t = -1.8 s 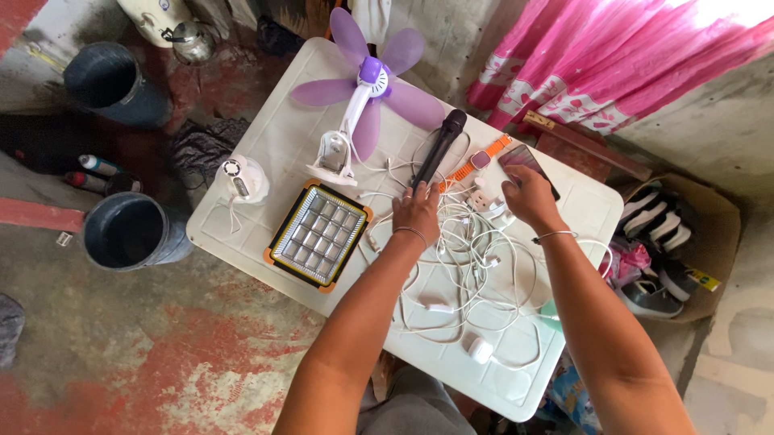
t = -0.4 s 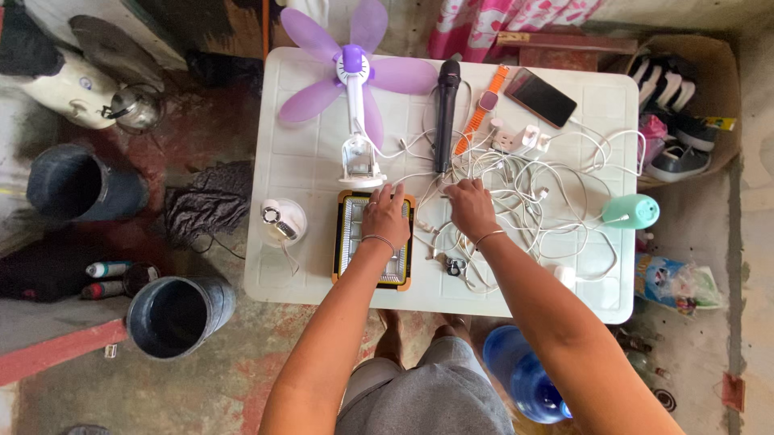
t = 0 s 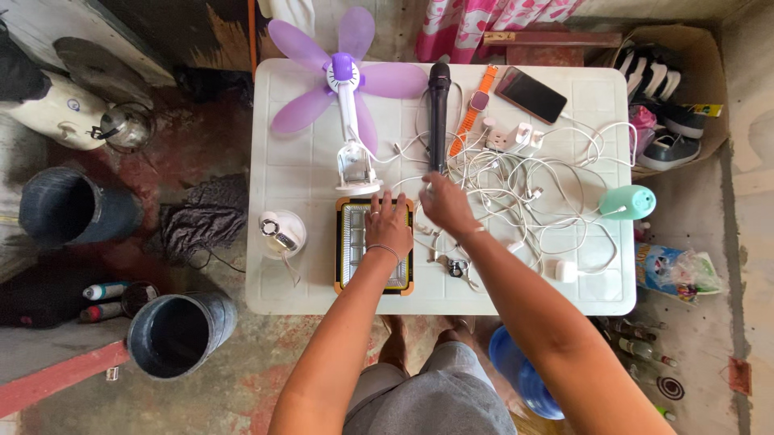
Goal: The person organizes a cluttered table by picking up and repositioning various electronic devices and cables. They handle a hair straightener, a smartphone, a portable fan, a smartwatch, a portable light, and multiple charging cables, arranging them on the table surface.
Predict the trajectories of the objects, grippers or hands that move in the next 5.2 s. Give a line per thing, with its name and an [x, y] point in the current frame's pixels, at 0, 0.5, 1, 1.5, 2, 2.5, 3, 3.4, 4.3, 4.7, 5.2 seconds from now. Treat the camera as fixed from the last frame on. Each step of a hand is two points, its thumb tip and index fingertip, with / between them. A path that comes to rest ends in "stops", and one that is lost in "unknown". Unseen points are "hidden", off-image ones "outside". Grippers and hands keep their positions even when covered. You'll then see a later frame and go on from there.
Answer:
white fan cord with inline switch and plug: [428, 185] [415, 172] [455, 208] [530, 224] [502, 242] [466, 213] [464, 166] [456, 201] [485, 178] [493, 178] [515, 158]
left hand: [407, 230]/[401, 193] [421, 220]/[407, 186] [463, 209]/[461, 201] [560, 255]/[553, 244] [526, 306]/[513, 289] [385, 232]/[399, 224] [422, 235]/[419, 228] [428, 226]/[428, 222] [480, 196]/[471, 175] [476, 205]/[468, 178] [461, 200]/[453, 177]
right hand: [423, 194]/[426, 180] [403, 170]/[407, 166] [454, 220]/[464, 178] [528, 229]/[533, 222] [517, 240]/[514, 238] [577, 244]/[555, 235] [530, 242]/[517, 234] [538, 257]/[542, 249] [515, 211]/[516, 195] [519, 208]/[515, 196] [550, 197]/[542, 183]

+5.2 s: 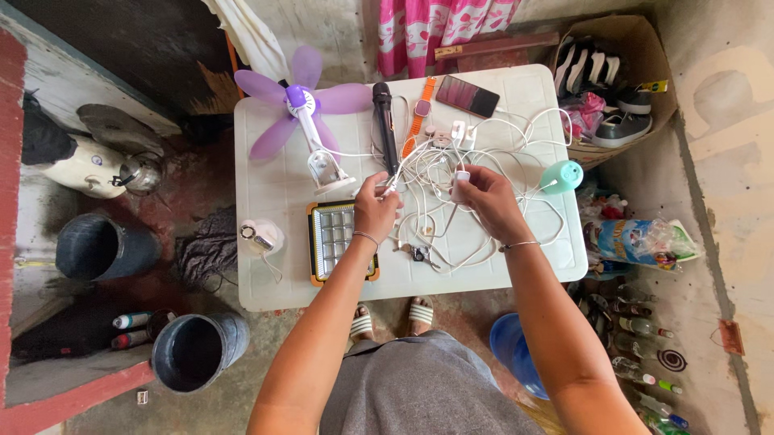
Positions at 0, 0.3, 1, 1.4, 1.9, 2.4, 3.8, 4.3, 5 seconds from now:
purple and white clip fan: [306, 118] [306, 118] [306, 118] [300, 110] [292, 107] [271, 85] [226, 59] [270, 65] [292, 83]
white fan cord with inline switch and plug: [428, 152] [420, 155] [394, 176] [420, 190] [442, 205] [449, 204] [440, 188] [443, 171] [425, 179]
left hand: [394, 193]/[386, 176] [401, 197]/[394, 179] [390, 169]/[380, 166] [326, 135]/[298, 129] [316, 136]/[315, 139] [295, 126]/[289, 125] [267, 117]/[255, 103] [279, 125]/[263, 104] [291, 134]/[279, 117]
right hand: [462, 181]/[457, 171] [452, 185]/[449, 173] [409, 191]/[410, 180] [426, 192]/[423, 178] [449, 206]/[445, 188] [454, 205]/[451, 193] [475, 158]/[473, 157] [486, 133]/[482, 130] [457, 151]/[456, 148]

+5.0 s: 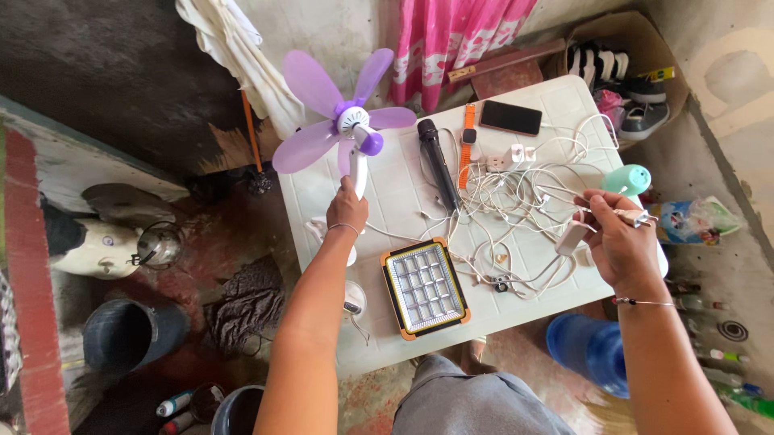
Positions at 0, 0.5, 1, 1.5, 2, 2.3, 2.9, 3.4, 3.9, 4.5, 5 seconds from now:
purple and white clip fan: [357, 145] [364, 157] [359, 173] stops
white fan cord with inline switch and plug: [572, 236] [550, 237] [545, 242] [547, 242] [552, 248] [545, 245] [539, 222] [534, 195] [541, 226] stops
white multi-socket adapter: [501, 162] [501, 162] [501, 162] [501, 162] [501, 162] [501, 162] [501, 162] [501, 162] [501, 162] [528, 160] [526, 164]
left hand: [362, 197]/[347, 181] [367, 201]/[354, 191] [363, 209]/[349, 197] [363, 206]/[351, 195] [381, 196]/[356, 158] [500, 227]/[482, 186] [531, 230]/[521, 218] [554, 165]/[535, 176] [545, 187]/[540, 186] [531, 162]/[530, 161] [534, 160]/[539, 156]
right hand: [597, 200]/[590, 195] [567, 202]/[561, 198] [561, 206]/[554, 201] [562, 209]/[557, 203] [569, 213]/[560, 210] [569, 215]/[557, 213] [600, 215]/[588, 210] [557, 216]/[559, 218] [573, 163]/[571, 162] [541, 159]/[542, 155] [541, 157]/[546, 158]

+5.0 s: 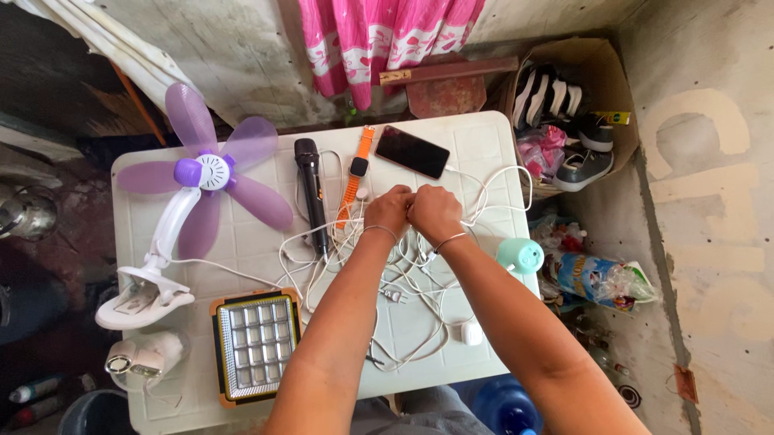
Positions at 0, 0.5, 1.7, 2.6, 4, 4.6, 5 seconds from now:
white fan cord with inline switch and plug: [389, 291] [389, 291] [389, 291] [389, 291] [244, 221] [244, 197] [274, 209]
white multi-socket adapter: [410, 205] [412, 205] [410, 205] [411, 213] [389, 207] stops
left hand: [411, 206]/[419, 202] [409, 205]/[415, 202] [407, 208]/[413, 200] [418, 227]/[394, 176] [201, 253]/[202, 234] [228, 242]/[220, 216] [253, 257]/[256, 229]
right hand: [415, 206]/[424, 206] [416, 203]/[425, 203] [414, 203]/[424, 203] [433, 222]/[438, 205] [374, 274]/[368, 269] [367, 220]/[372, 212] [376, 208]/[379, 205]

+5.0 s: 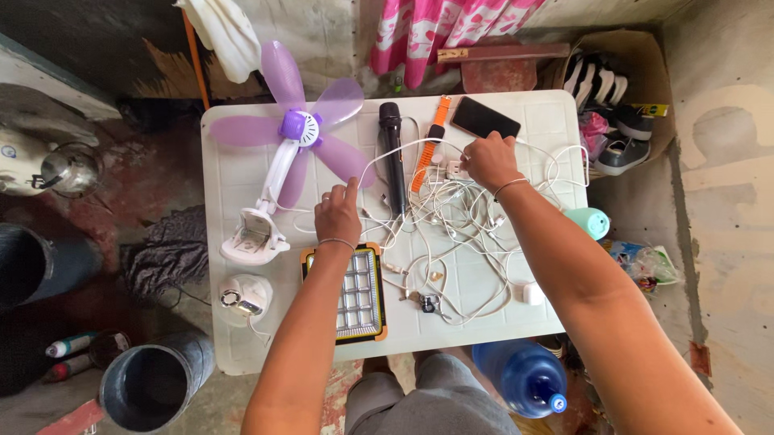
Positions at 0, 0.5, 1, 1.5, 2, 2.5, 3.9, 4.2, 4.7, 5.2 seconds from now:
white fan cord with inline switch and plug: [375, 161] [374, 163] [373, 164] [371, 166] [369, 170] [350, 194] stops
white rectangular charger plug: [482, 168] [482, 168] [482, 168] [482, 168] [482, 168] [495, 167] [516, 150] [517, 171] [479, 222] [456, 268]
white multi-socket adapter: [458, 169] [458, 169] [458, 169] [458, 169] [458, 169] [489, 171] [490, 171] [497, 168] [498, 183] [498, 183]
left hand: [348, 208]/[353, 180] [354, 211]/[354, 183] [359, 207]/[356, 187] [356, 213]/[354, 192] [358, 203]/[355, 180] [488, 169]/[493, 140] [484, 159]/[489, 157] [495, 181]/[503, 132] [502, 225]/[481, 207] [475, 279]/[463, 261]
right hand: [463, 167]/[466, 164] [461, 168]/[465, 163] [457, 170]/[462, 166] [457, 170]/[459, 169] [507, 168]/[505, 141] [494, 177]/[495, 153] [519, 159]/[526, 136] [524, 184]/[534, 158] [503, 258]/[513, 224] [575, 283]/[577, 272]

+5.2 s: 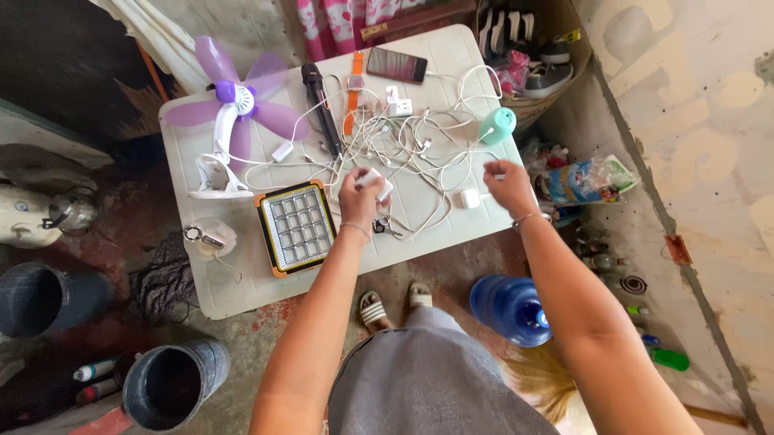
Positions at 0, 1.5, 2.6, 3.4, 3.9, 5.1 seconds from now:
white rectangular charger plug: [375, 185] [422, 214] [322, 218] [343, 209] [361, 201] [352, 197]
white rounded charger with cable: [470, 198] [444, 206] [327, 177] [403, 188] [388, 152] [368, 188]
left hand: [380, 179]/[370, 169] [448, 215]/[444, 210] [324, 184]/[327, 177] [405, 204]/[411, 186] [390, 168]/[392, 149] [376, 189]/[362, 184]
right hand: [486, 176]/[487, 167] [442, 230]/[450, 196] [365, 211]/[368, 215] [463, 108]/[451, 115] [405, 180]/[416, 146] [396, 168]/[386, 170]

